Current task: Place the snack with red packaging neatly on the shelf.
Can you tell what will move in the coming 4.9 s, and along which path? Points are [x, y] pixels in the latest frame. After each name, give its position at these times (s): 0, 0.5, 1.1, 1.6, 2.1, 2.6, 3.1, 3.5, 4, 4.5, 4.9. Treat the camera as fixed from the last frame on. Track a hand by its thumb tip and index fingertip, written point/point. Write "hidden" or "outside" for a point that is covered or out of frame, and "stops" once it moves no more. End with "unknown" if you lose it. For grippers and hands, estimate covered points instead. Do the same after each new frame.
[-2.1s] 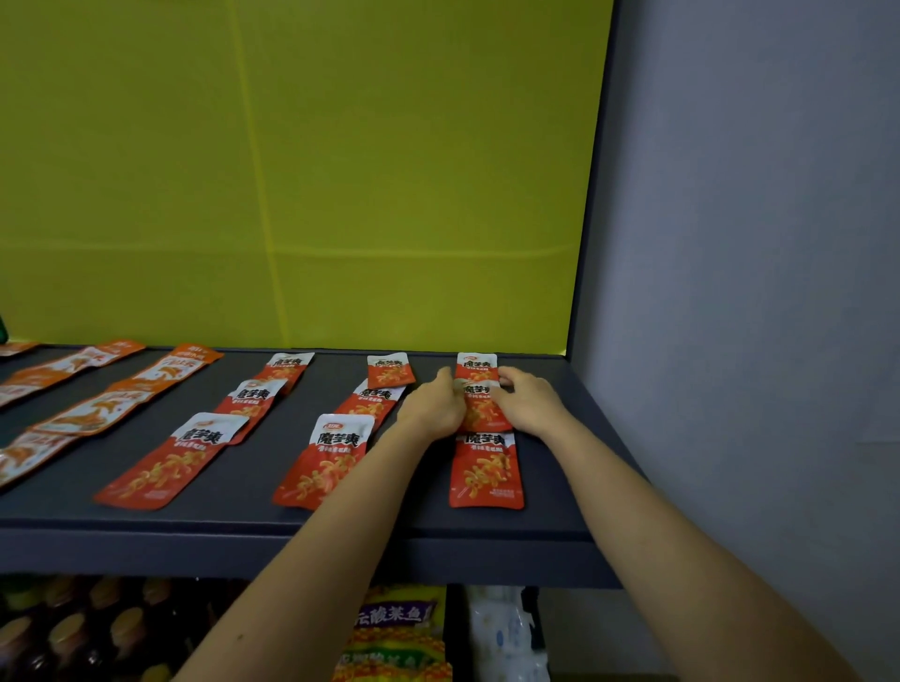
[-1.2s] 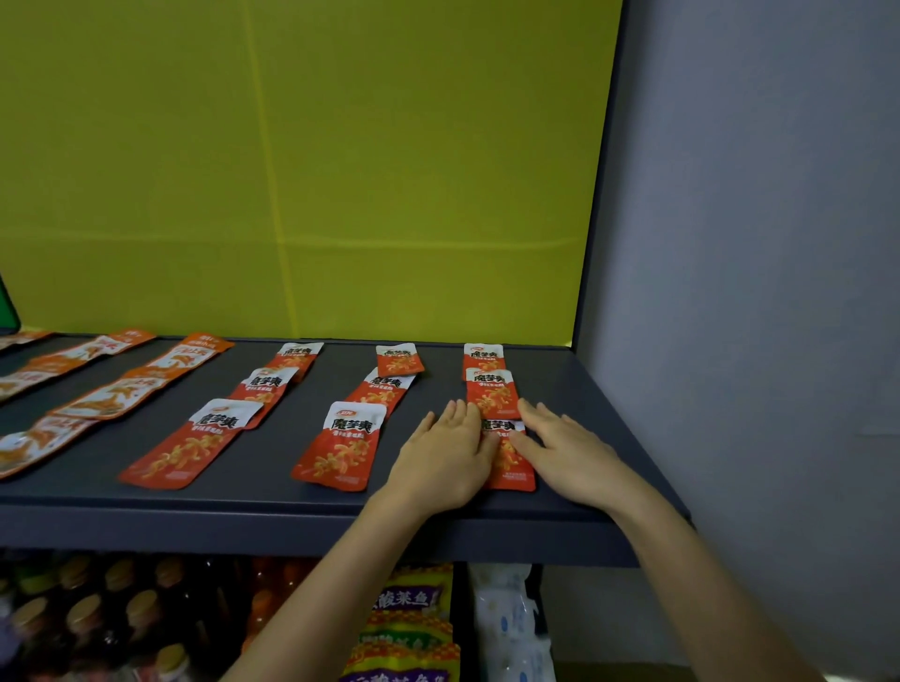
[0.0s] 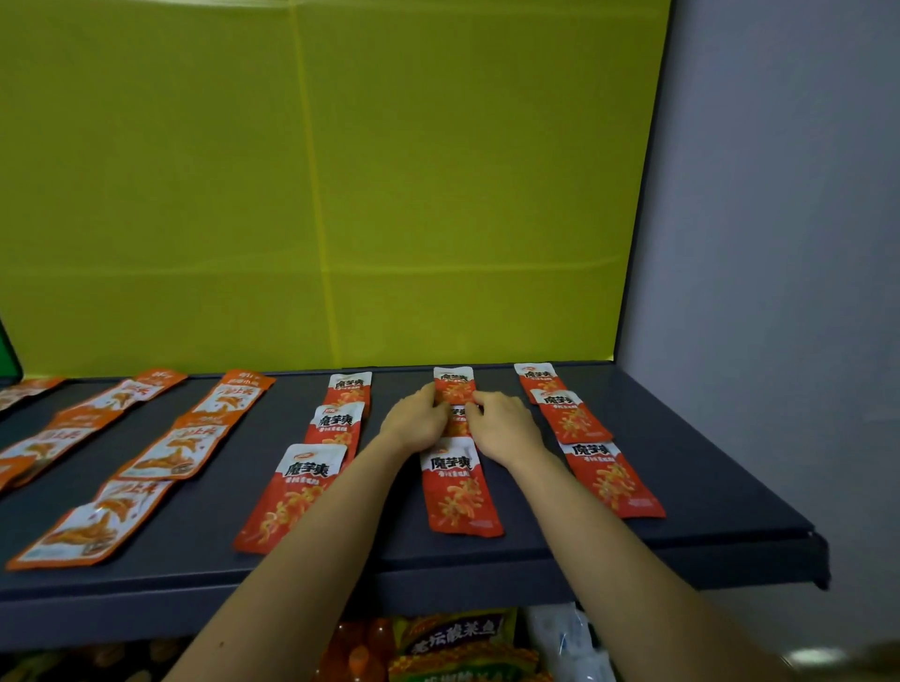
red konjac snack packet: [458, 487] [458, 487] [477, 484] [466, 485] [465, 486] [479, 480] stops
red konjac snack packet: [291, 496] [291, 496] [291, 496] [291, 496] [291, 496] [291, 496] [313, 498] stops
left hand: [443, 400]/[441, 390] [435, 401]/[435, 418] [441, 432]/[440, 431] [445, 459]/[430, 433] [448, 453]/[431, 420] [277, 463]/[274, 435] [293, 477]/[305, 436] [302, 465]/[296, 422] [320, 414]/[317, 417] [318, 414]/[322, 416] [166, 377]/[189, 371]
right hand: [471, 397]/[474, 411] [470, 402]/[465, 394] [480, 437]/[474, 427] [455, 472]/[470, 424] [451, 471]/[470, 433] [339, 456]/[352, 437] [316, 458]/[342, 421] [314, 451]/[343, 429] [340, 419]/[367, 401] [341, 420]/[363, 408] [246, 400]/[271, 372]

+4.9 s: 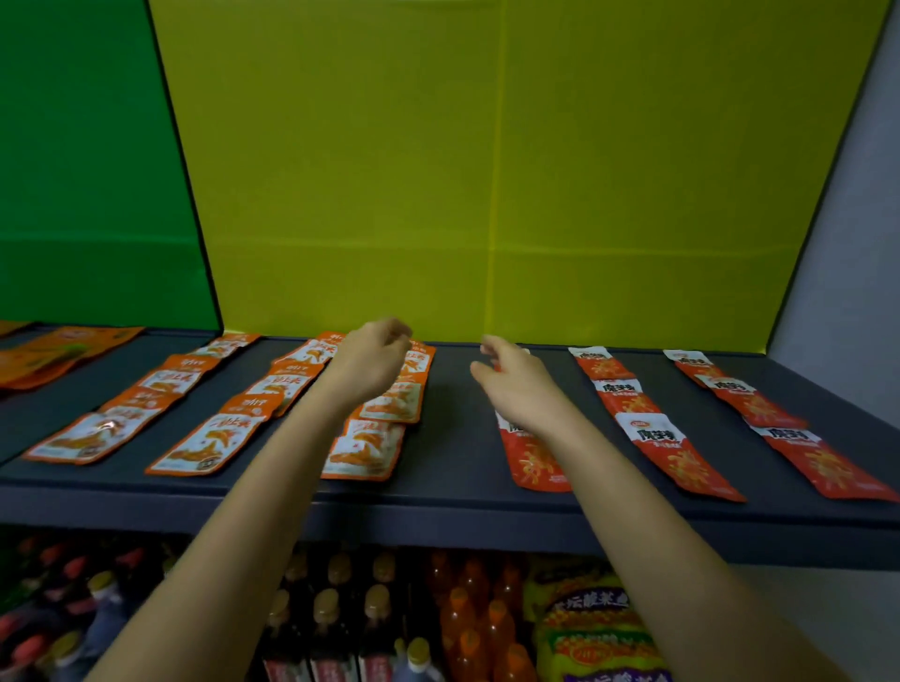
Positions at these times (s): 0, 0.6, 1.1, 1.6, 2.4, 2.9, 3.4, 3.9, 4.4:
left hand: [404, 333]/[410, 330] [358, 410]/[356, 399] [368, 420]/[364, 396] [269, 375]/[279, 363] [233, 413]/[243, 387] [238, 402]/[240, 393] [268, 363]/[267, 356] [276, 368]/[273, 367] [203, 334]/[224, 324]
right hand: [473, 358]/[479, 336] [384, 408]/[400, 404] [384, 410]/[406, 383] [357, 373]/[364, 344] [251, 406]/[283, 379] [251, 395]/[291, 382] [288, 368]/[316, 354] [293, 372]/[319, 351] [267, 348]/[287, 327]

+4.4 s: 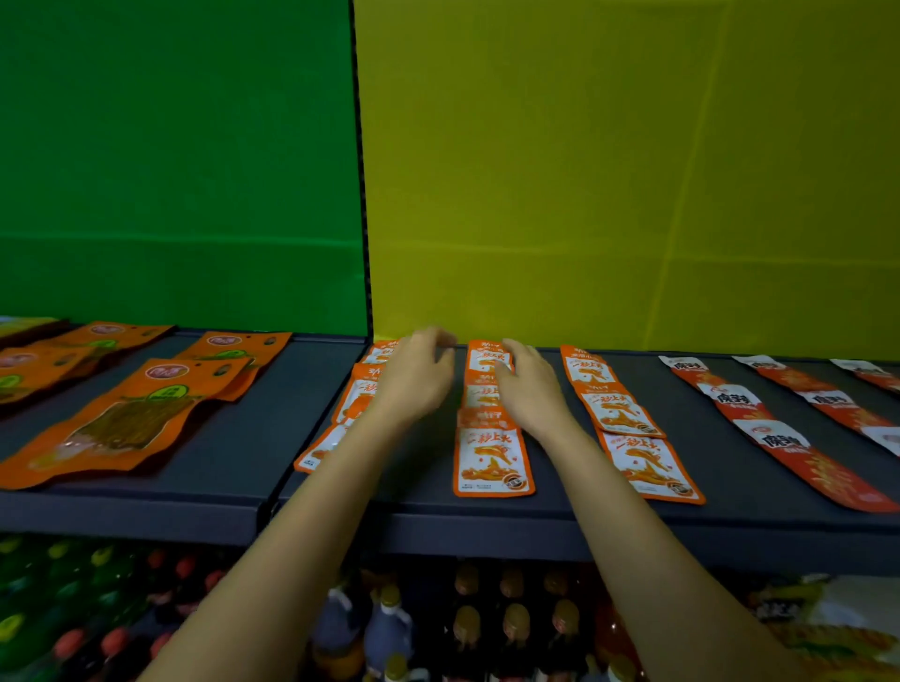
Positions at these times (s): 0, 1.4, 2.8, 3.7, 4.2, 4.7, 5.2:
large orange spicy strip bag: [129, 419] [129, 419] [180, 422] [172, 424] stops
large orange spicy strip bag: [25, 374] [25, 374] [25, 374] [25, 374] [25, 374] [22, 411] [0, 414]
left hand: [443, 345]/[447, 334] [338, 409]/[331, 387] [145, 389]/[160, 374] [139, 395]/[153, 376] outside/[11, 324] outside outside
right hand: [499, 359]/[501, 337] [368, 410]/[399, 372] [214, 392]/[249, 371] [219, 393]/[252, 374] [78, 341]/[127, 315] outside/[53, 366] [19, 388]/[70, 367]

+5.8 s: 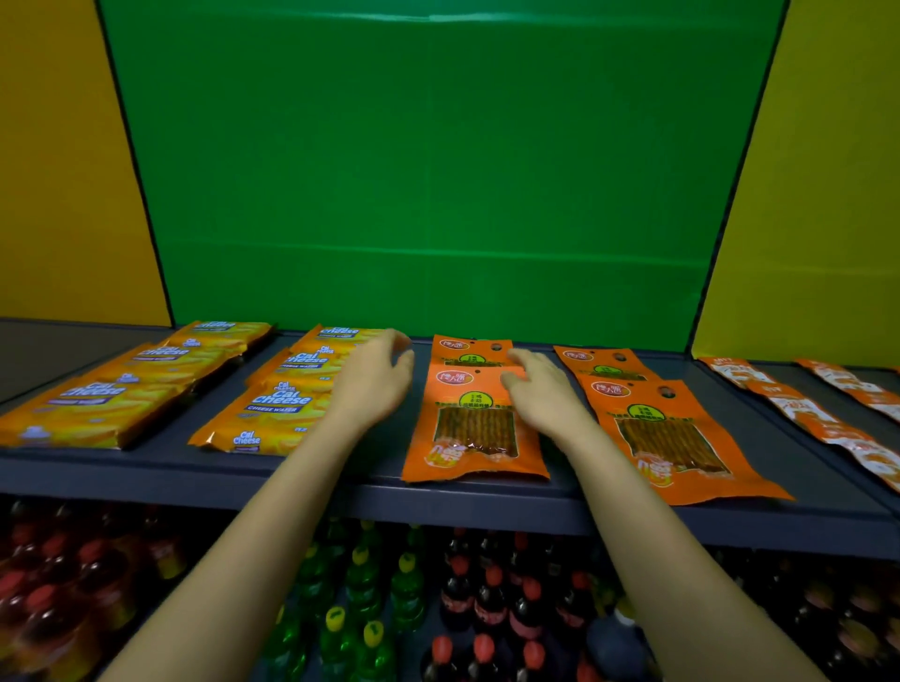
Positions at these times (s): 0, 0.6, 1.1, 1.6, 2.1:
yellow Cal Cheese wafer pack: [267, 419] [293, 420] [280, 423] [274, 414] [284, 416]
left hand: [407, 348]/[401, 337] [258, 378]/[247, 366] [267, 382]/[273, 372] [243, 365]/[245, 336] [78, 375]/[87, 355]
right hand: [502, 366]/[507, 343] [329, 377]/[346, 367] [324, 378]/[334, 365] [318, 374]/[348, 357] [156, 364]/[195, 347]

